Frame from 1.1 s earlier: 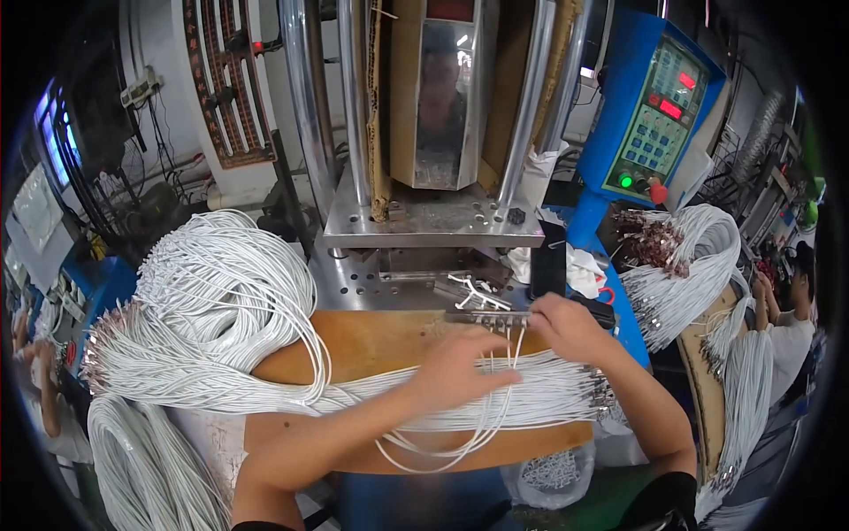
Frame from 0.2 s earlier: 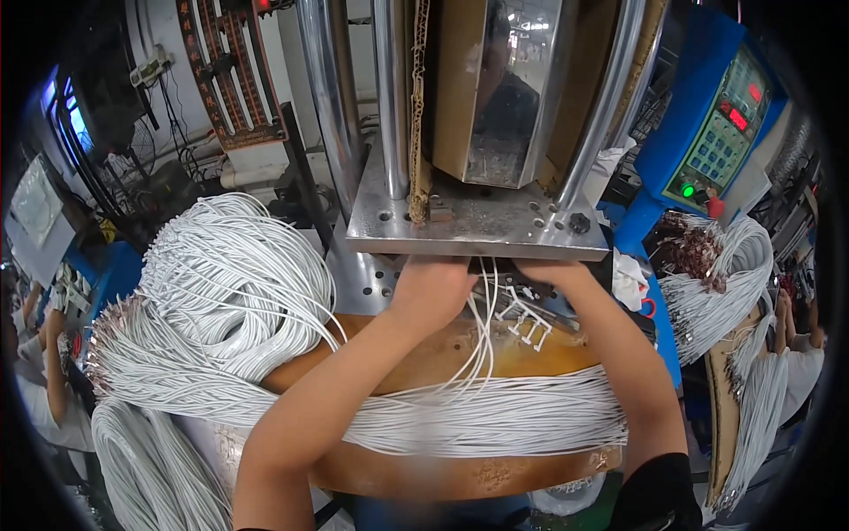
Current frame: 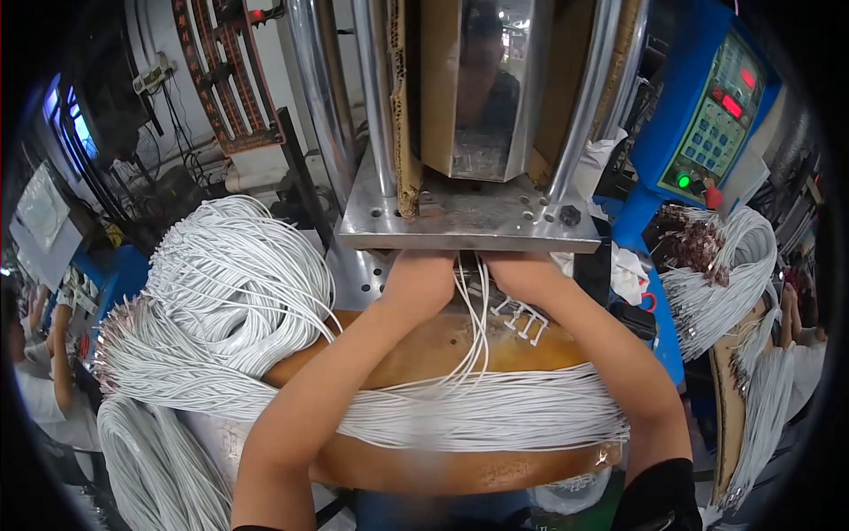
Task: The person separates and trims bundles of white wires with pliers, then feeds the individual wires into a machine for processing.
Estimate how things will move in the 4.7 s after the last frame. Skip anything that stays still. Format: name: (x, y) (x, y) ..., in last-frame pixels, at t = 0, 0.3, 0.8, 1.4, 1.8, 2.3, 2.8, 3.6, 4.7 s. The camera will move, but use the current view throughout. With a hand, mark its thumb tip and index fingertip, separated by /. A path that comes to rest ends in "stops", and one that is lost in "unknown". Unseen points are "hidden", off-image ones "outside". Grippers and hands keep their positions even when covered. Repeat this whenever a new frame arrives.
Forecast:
small bunch of white wires: hidden hidden hidden hidden hidden hidden hidden (490, 380) (482, 437)
left hand: (447, 276)/(447, 255) (439, 254)/(446, 234) (441, 269)/(449, 247) (346, 482)/(339, 443) (342, 474)/(338, 435) (451, 484)/(464, 439) (472, 420)/(430, 383) (466, 382)/(462, 380) (529, 356)/(536, 366)
right hand: (487, 259)/(482, 243) (474, 256)/(468, 243) (490, 249)/(486, 234) (551, 467)/(554, 431) (551, 468)/(551, 434) (563, 416)/(571, 370) (577, 302)/(586, 278) (541, 391)/(542, 370) (562, 322)/(555, 300)

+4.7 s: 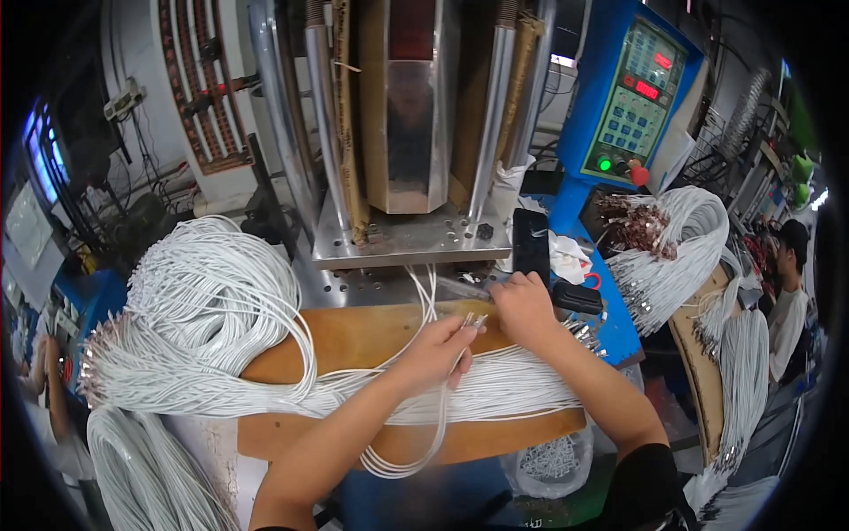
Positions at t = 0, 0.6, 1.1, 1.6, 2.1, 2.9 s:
slotted metal fixture bar: (475, 287) (461, 304) (456, 297) (460, 320) (463, 320) (468, 314)
small bunch of white wires: (442, 412) (454, 413) (458, 409) stops
left hand: (474, 331)/(483, 342) (478, 349)/(480, 353) (481, 343)/(480, 348) (473, 341)/(474, 347) (473, 339)/(469, 353) (464, 332)/(467, 346)
right hand: (508, 305)/(498, 285) (494, 323)/(477, 325) (491, 321)/(478, 317) (487, 335)/(480, 326) (486, 343)/(487, 337) (491, 339)/(490, 330)

